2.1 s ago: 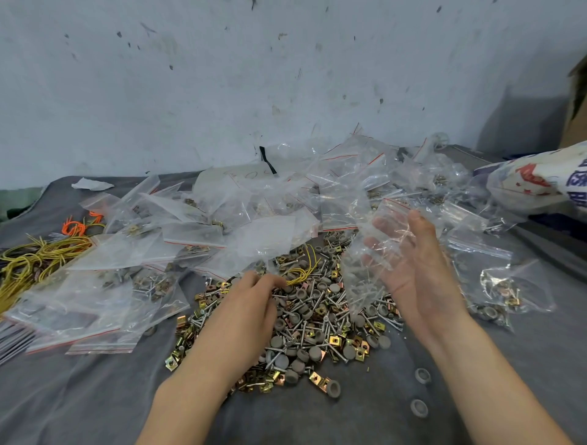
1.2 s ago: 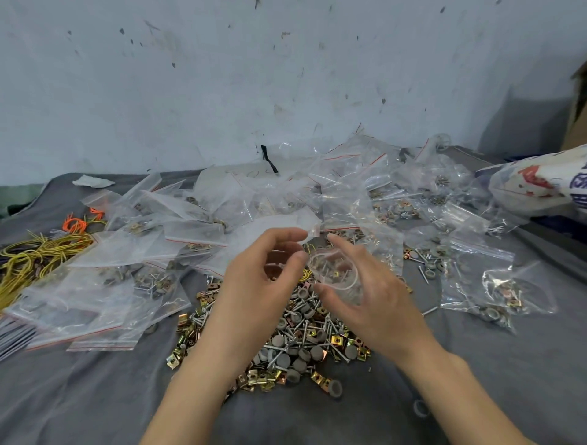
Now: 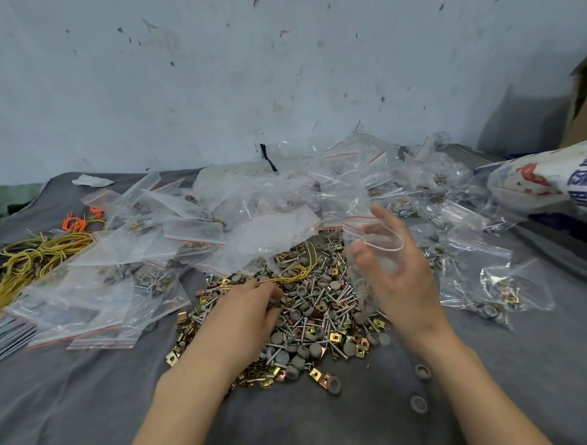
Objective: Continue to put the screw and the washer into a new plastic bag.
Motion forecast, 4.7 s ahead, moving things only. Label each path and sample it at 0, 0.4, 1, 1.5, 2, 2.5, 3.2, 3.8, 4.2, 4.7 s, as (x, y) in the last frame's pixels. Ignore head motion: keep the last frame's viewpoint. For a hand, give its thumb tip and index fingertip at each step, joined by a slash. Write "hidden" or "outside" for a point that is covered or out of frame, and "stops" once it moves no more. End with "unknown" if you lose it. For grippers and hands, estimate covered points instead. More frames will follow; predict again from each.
clear zip bag with hardware: (372, 252) (379, 255) (347, 259) (338, 261) (334, 264) (367, 263) (377, 254) (377, 259) (386, 247) (365, 256)
left hand: (280, 301)/(285, 288) (282, 299)/(288, 294) (286, 249)/(291, 247) (285, 250)/(289, 247) (295, 247)/(303, 240) (295, 244)/(296, 223) (288, 269)/(285, 249) (288, 288)/(292, 272) (298, 304)/(300, 290) (303, 286)/(308, 267)
right hand: (357, 245)/(371, 204) (383, 225)/(385, 202) (328, 263)/(343, 219) (319, 275)/(334, 224) (316, 278)/(329, 228) (352, 246)/(361, 209) (416, 211)/(389, 211) (416, 216)/(382, 220) (367, 239)/(382, 208) (347, 255)/(357, 219)

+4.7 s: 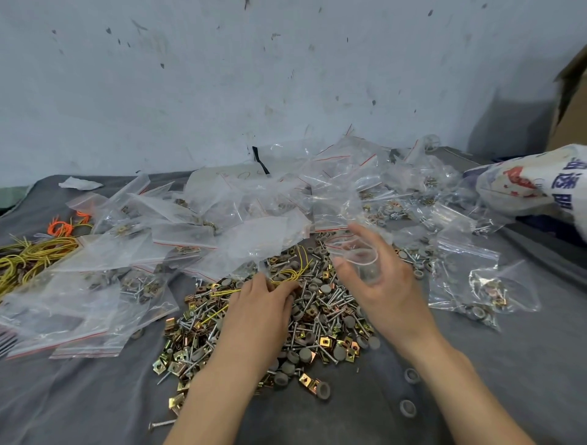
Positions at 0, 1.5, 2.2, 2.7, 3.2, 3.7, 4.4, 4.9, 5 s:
clear zip bag with hardware: (354, 260) (332, 275) (350, 262) (348, 263) (347, 262) (346, 265) (333, 277) (334, 272) (336, 270)
left hand: (293, 291)/(298, 270) (312, 262)/(321, 246) (289, 292)/(296, 270) (293, 306)/(286, 296) (283, 295)/(280, 297) (270, 270)/(280, 268) (313, 261)/(331, 254) (287, 259)/(290, 243) (287, 279)/(288, 269)
right hand: (336, 259)/(346, 223) (312, 292)/(324, 238) (333, 268)/(350, 220) (333, 272)/(349, 223) (334, 273)/(349, 225) (331, 275)/(345, 226) (314, 286)/(323, 237) (318, 281)/(328, 232) (321, 280)/(332, 231)

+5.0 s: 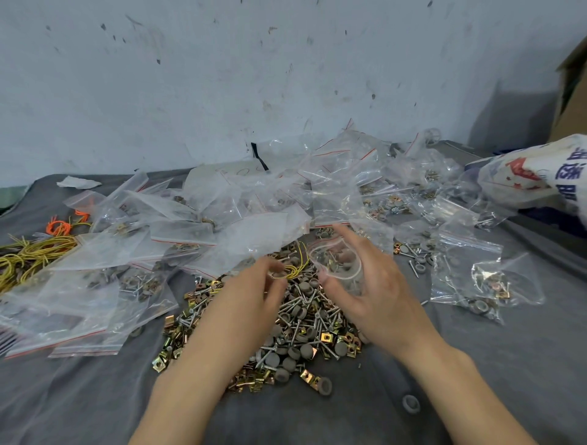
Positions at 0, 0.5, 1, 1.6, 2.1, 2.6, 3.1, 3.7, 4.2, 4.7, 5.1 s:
clear zip bag with hardware: (337, 264) (363, 258) (368, 259) (336, 265) (340, 271) (362, 266) (361, 266) (345, 273) (336, 266) (355, 269) (363, 267)
silver screw: hidden hidden (278, 260) (301, 230) hidden hidden hidden hidden hidden hidden hidden
left hand: (286, 275)/(288, 264) (289, 298)/(286, 294) (282, 268)/(293, 267) (308, 227)/(310, 215) (285, 231)/(291, 219) (302, 302)/(304, 287) (293, 275)/(295, 275) (278, 228)/(283, 224) (307, 232)/(315, 214) (276, 300)/(282, 296) (279, 306)/(285, 300)
right hand: (321, 275)/(332, 225) (353, 243)/(366, 201) (361, 235)/(372, 200) (315, 268)/(326, 222) (326, 265)/(336, 219) (353, 242)/(364, 203) (352, 242)/(365, 201) (332, 259)/(342, 214) (316, 269)/(328, 222) (345, 247)/(354, 206) (354, 242)/(363, 204)

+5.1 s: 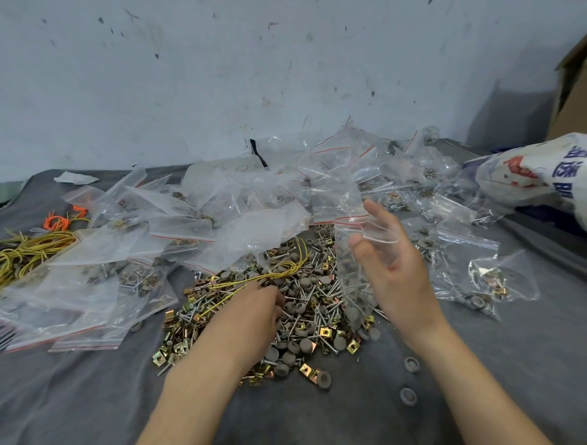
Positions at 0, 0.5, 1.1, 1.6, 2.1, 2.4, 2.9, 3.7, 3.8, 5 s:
clear zip bag with hardware: (362, 262) (371, 258) (359, 262) (333, 263) (345, 271) (366, 264) (375, 261) (352, 267) (339, 267) (357, 268)
left hand: (278, 302)/(284, 296) (279, 305)/(280, 308) (277, 252)/(289, 252) (309, 232)/(321, 222) (277, 271)/(279, 264) (282, 295)/(286, 288) (306, 296)/(291, 294) (282, 221)/(286, 222) (279, 212)/(285, 213) (282, 311)/(279, 306)
right hand: (354, 238)/(363, 200) (364, 235)/(371, 199) (351, 241)/(360, 203) (314, 269)/(329, 217) (334, 260)/(343, 213) (362, 238)/(369, 200) (366, 235)/(376, 200) (340, 251)/(350, 210) (324, 261)/(336, 215) (346, 251)/(357, 208)

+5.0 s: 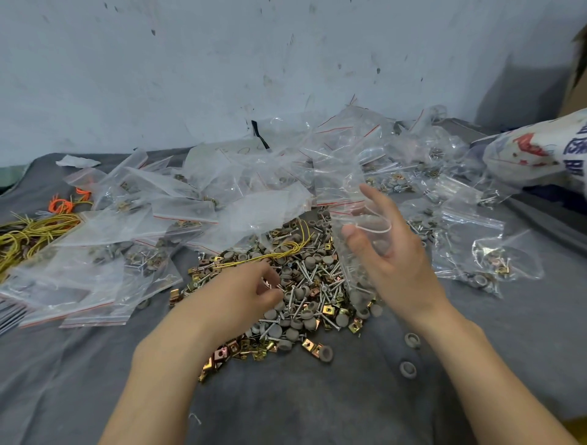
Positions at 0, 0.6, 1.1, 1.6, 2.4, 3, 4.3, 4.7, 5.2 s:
clear zip bag with hardware: (360, 245) (364, 242) (363, 243) (360, 244) (341, 248) (337, 247) (327, 239) (328, 241) (320, 244)
left hand: (284, 288)/(281, 284) (293, 296)/(280, 286) (294, 289)/(285, 273) (291, 287)/(286, 283) (326, 202)/(337, 194) (190, 294)/(182, 295) (190, 272)/(198, 269) (190, 296)/(195, 283) (194, 289)/(191, 292)
right hand: (348, 227)/(359, 185) (354, 220)/(368, 178) (354, 220)/(365, 179) (352, 220)/(362, 179) (321, 241)/(350, 181) (324, 229)/(351, 173) (314, 207)/(341, 158) (313, 207)/(338, 160) (306, 212)/(331, 162)

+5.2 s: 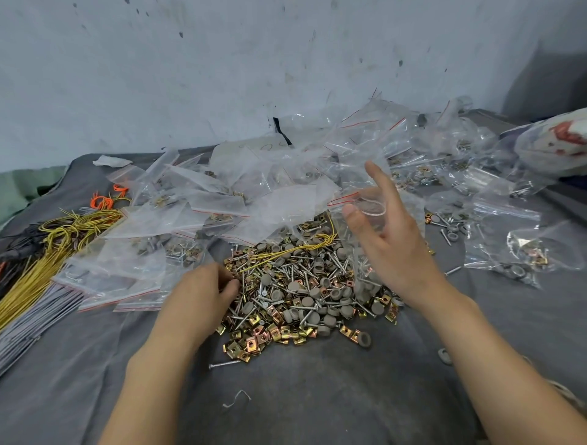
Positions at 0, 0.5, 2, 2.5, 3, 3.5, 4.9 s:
clear zip bag with hardware: (361, 232) (349, 227) (431, 220) (425, 229) (399, 226) (417, 227) (415, 225)
left hand: (233, 278)/(230, 281) (252, 224)/(261, 215) (344, 272)/(340, 261) (345, 261)/(339, 265) (391, 198)/(396, 197) (367, 255)/(371, 253) (340, 273)/(351, 273)
right hand: (349, 201)/(370, 153) (334, 219)/(356, 165) (425, 193)/(448, 155) (410, 209)/(441, 165) (381, 239)/(410, 183) (403, 232)/(426, 181) (405, 223)/(430, 177)

